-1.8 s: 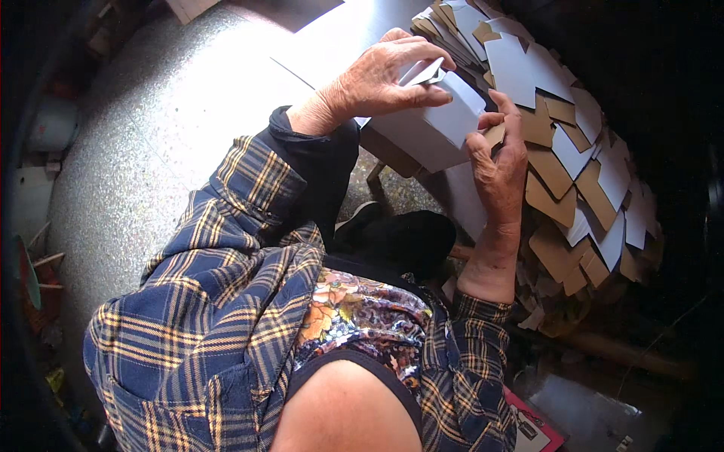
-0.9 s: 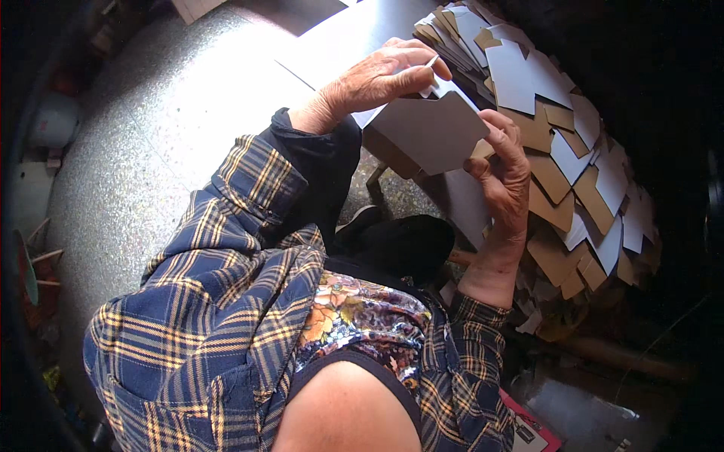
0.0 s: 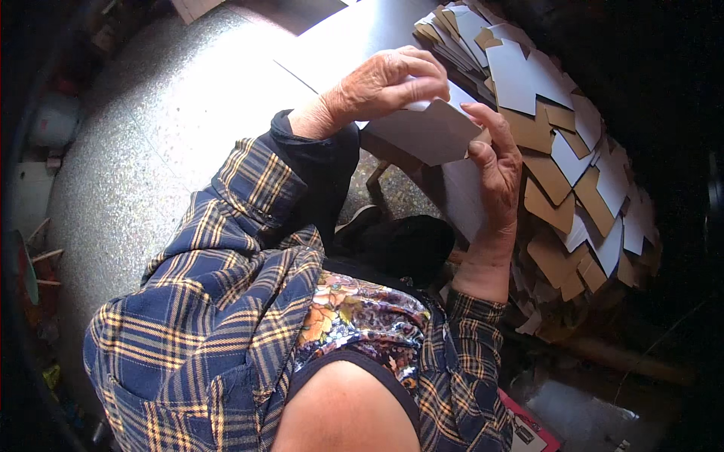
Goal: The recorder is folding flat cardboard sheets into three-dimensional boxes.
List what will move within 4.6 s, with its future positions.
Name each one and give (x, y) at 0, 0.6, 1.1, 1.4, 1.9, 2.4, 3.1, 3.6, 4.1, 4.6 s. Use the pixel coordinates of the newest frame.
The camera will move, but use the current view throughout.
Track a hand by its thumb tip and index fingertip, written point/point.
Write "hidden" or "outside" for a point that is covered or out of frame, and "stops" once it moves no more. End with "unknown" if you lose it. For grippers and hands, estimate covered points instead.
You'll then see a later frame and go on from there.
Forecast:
white cardboard box: (425, 127) (433, 123) (437, 123) (436, 121) (439, 114) (431, 119) (434, 114) (431, 115) (431, 112) (427, 105)
left hand: (438, 94)/(439, 96) (432, 129)/(440, 122) (438, 122)/(441, 113) (442, 118)/(438, 101) (442, 125)/(439, 103) (440, 121)/(436, 91) (438, 100)/(425, 77) (435, 115)/(443, 93) (429, 132)/(441, 100) (426, 122)/(437, 61)
right hand: (468, 143)/(465, 108) (478, 128)/(463, 101) (452, 123)/(457, 96) (449, 118)/(451, 111) (492, 111)/(481, 93) (451, 105)/(457, 98) (454, 103)/(456, 110) (448, 104)/(452, 112) (444, 106)/(452, 114) (437, 113)/(451, 111)

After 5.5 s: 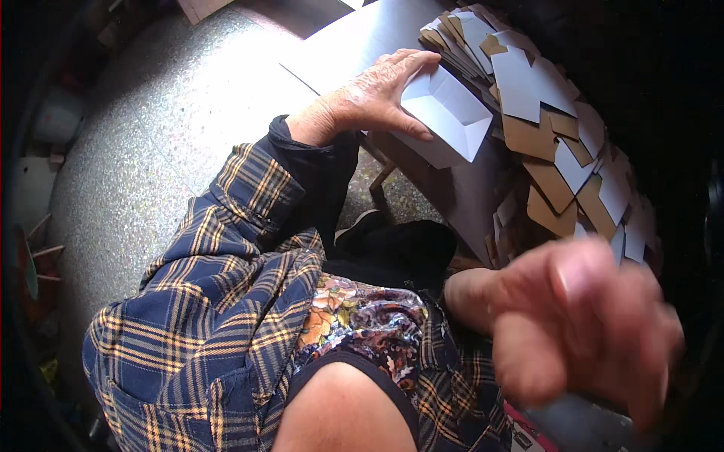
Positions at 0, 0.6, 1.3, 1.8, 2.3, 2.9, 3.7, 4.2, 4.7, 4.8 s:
white cardboard box: (443, 116) (447, 112) (439, 105) (435, 103) (461, 90) (451, 79) (453, 90) (443, 85) (445, 91) (437, 80)
left hand: (425, 137)/(440, 58) (429, 132)/(447, 49) (423, 130)/(438, 47) (426, 131)/(443, 53) (408, 94)/(411, 39) (418, 68)/(418, 44) (431, 119)/(437, 41) (416, 67)/(416, 38) (408, 84)/(413, 58) (407, 66)/(414, 44)

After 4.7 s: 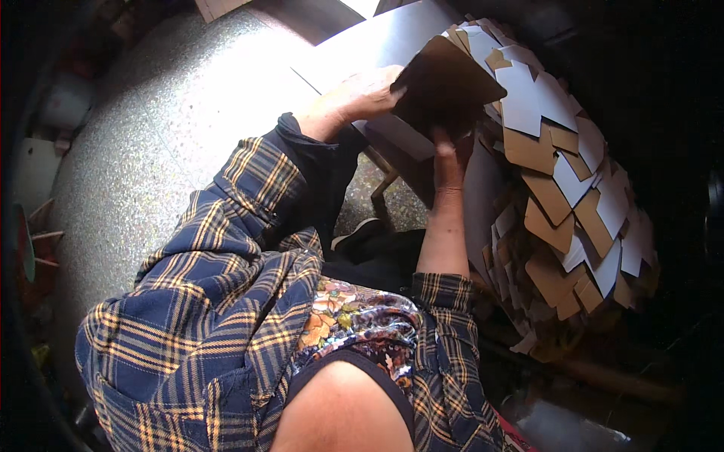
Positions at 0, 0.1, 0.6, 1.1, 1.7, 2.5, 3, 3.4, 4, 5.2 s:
white cardboard box: (441, 97) (433, 86) (426, 93) (426, 90) (408, 56) hidden hidden hidden hidden hidden
white cardboard box: (541, 111) (541, 111) (541, 111) (541, 111) (541, 111) (536, 103) (542, 97) (512, 46) (437, 96) (444, 83)
left hand: (405, 89)/(411, 64) (404, 72)/(410, 50) (382, 82)/(395, 58) (395, 87)/(392, 60) (410, 78)/(368, 16) (493, 117)/(475, 122) (511, 107)/(502, 113) (434, 51)/(437, 58) (380, 81)/(378, 78) (418, 91)/(458, 60)
right hand: (426, 121)/(468, 102) (422, 113)/(468, 92) (402, 142)/(459, 108) (401, 142)/(441, 105) (449, 123)/(461, 108) (426, 130)/(438, 116) (421, 130)/(430, 114) (445, 129)/(443, 114) (481, 141)/(471, 128) (431, 136)/(435, 128)

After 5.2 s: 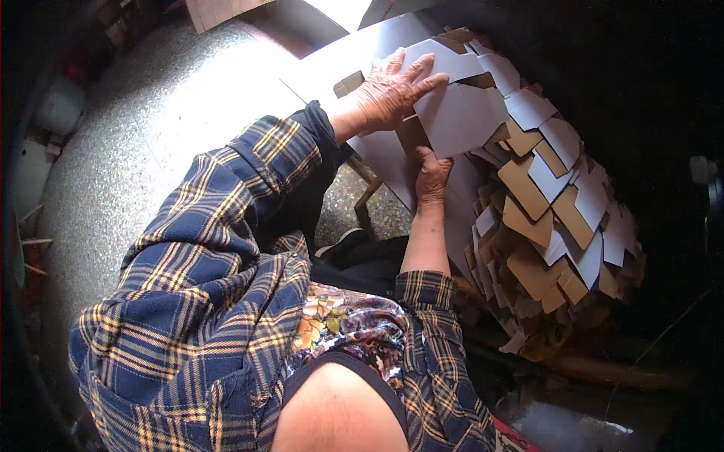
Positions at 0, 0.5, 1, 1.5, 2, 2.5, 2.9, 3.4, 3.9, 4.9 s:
white cardboard box: (430, 96) (431, 92) (421, 90) (445, 99) (446, 102) (445, 104) (439, 135) (437, 126) (432, 127) (429, 115)
left hand: (406, 105)/(444, 75) (415, 93)/(450, 72) (415, 83)/(443, 58) (432, 115)/(435, 57) (410, 109)/(417, 60) (396, 85)/(410, 63) (399, 103)/(416, 94) (391, 116)/(407, 103) (390, 118)/(400, 109) (391, 113)/(405, 97)
right hand: (417, 147)/(421, 140) (409, 144)/(414, 134) (407, 141)/(403, 132) (417, 132)/(407, 124) (414, 129)/(417, 119) (451, 169)/(474, 140) (495, 136)/(508, 99) (505, 154)/(491, 92) (519, 146)/(476, 90) (519, 144)/(463, 109)

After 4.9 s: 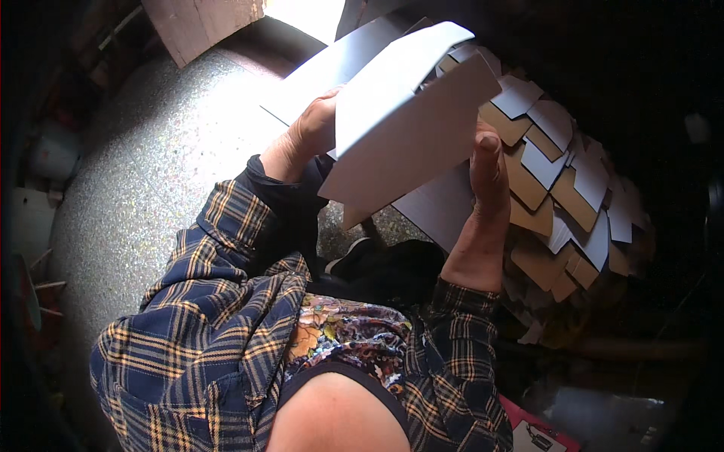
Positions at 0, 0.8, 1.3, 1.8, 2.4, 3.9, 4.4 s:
white cardboard box: (405, 122) (422, 118) (416, 100) (407, 78) (413, 88) (385, 165) (405, 143)
left hand: (368, 126)/(379, 107) (386, 99)/(396, 87) (378, 95)/(374, 61) (366, 85)/(357, 43) (363, 91)/(363, 57) (370, 161)/(380, 127) (387, 104)/(397, 99)
right hand: (498, 138)/(441, 109) (472, 124)/(464, 103) (423, 131)/(480, 87) (391, 175)/(450, 102) (404, 134)/(412, 120) (400, 142)/(402, 130) (419, 137)/(424, 123)

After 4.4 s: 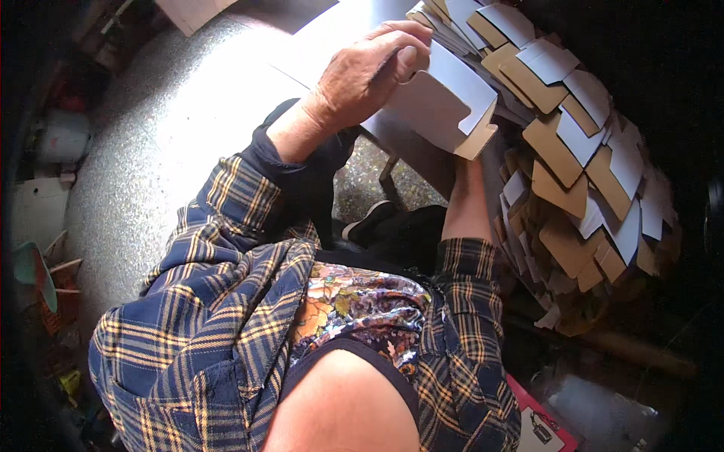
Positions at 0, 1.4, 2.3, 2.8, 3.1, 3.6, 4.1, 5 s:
white cardboard box: (432, 102) (435, 105) (436, 104) (455, 91) (447, 108) (430, 121) (408, 179) (401, 165)
left hand: (413, 54)/(424, 50) (424, 100)/(428, 27) (389, 99)/(426, 42) (410, 86)/(423, 44) (422, 118)/(431, 57) (405, 119)/(429, 53) (375, 166)/(401, 88) (400, 110)/(412, 118)
right hand: (447, 97)/(453, 83) (446, 153)/(468, 123) (437, 145)/(456, 135) (463, 138)/(478, 142) (448, 137)/(463, 141) (439, 144)/(457, 151) (426, 192)/(449, 198) (414, 158)/(430, 174)

